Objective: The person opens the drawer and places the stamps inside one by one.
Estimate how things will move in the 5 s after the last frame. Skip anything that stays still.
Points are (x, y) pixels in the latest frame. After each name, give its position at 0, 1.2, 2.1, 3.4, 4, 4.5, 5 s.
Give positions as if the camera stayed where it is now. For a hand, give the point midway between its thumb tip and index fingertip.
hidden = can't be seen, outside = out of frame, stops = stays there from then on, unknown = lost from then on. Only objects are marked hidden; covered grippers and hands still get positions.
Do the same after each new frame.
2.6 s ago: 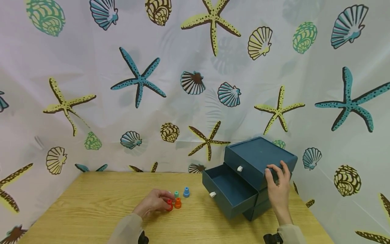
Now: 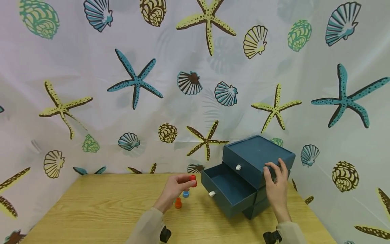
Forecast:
red stamp: (193, 180) (207, 172) (216, 170) (216, 183) stops
left hand: (185, 173) (197, 166) (206, 165) (208, 166) (202, 163) (193, 165) (179, 171)

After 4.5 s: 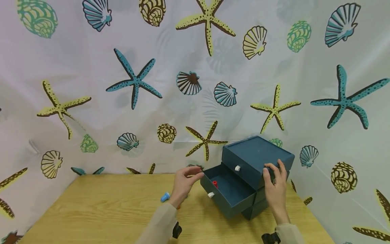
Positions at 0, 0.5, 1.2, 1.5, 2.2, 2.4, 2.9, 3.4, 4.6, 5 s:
orange stamp: (177, 204) (177, 204) (177, 204) (177, 204) (177, 204) (177, 206) (176, 206) (177, 204) (183, 185) (184, 181)
left hand: (192, 166) (178, 172) (172, 177) (170, 183) (171, 192) (171, 194) (170, 198) (172, 195) (177, 177) (178, 173)

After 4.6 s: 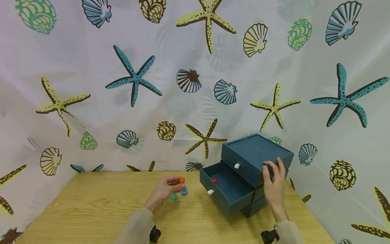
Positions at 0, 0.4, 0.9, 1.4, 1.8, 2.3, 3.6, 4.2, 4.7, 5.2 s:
orange stamp: (182, 182) (184, 179) (189, 174) (193, 167) (199, 165) (207, 166) (217, 166) (217, 167) (218, 180) (218, 180)
left hand: (176, 175) (178, 171) (182, 166) (186, 162) (192, 160) (198, 160) (207, 162) stops

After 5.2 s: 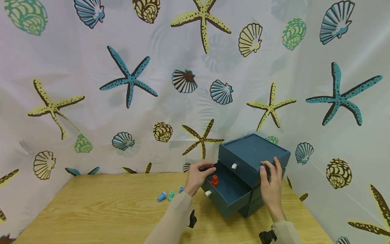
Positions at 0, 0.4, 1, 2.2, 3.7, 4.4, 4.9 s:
left hand: (203, 161) (201, 161) (192, 164) (170, 173) (159, 185) (160, 187) (157, 184)

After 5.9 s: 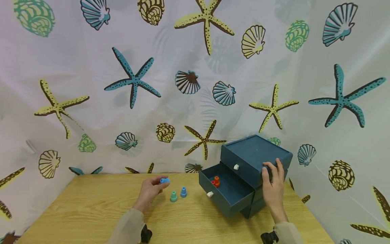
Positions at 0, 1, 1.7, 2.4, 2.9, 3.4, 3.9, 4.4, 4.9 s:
blue stamp: (165, 181) (177, 175) (188, 174) (198, 173) (205, 177) (210, 177) (214, 176) (220, 177) (223, 177)
left hand: (161, 173) (172, 168) (181, 167) (189, 167) (195, 171) (200, 171) (204, 170) (209, 171) (211, 171)

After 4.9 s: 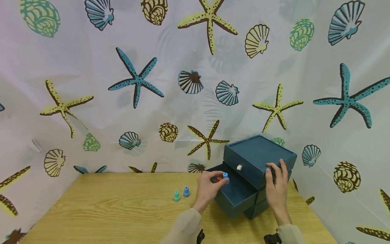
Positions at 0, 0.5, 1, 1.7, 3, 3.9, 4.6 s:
dark blue drawer with white knob: (229, 191) (229, 191) (229, 191) (229, 191) (229, 191) (231, 190) (235, 187)
left hand: (214, 171) (215, 172) (215, 172) (213, 171) (201, 179) (205, 183) (213, 179)

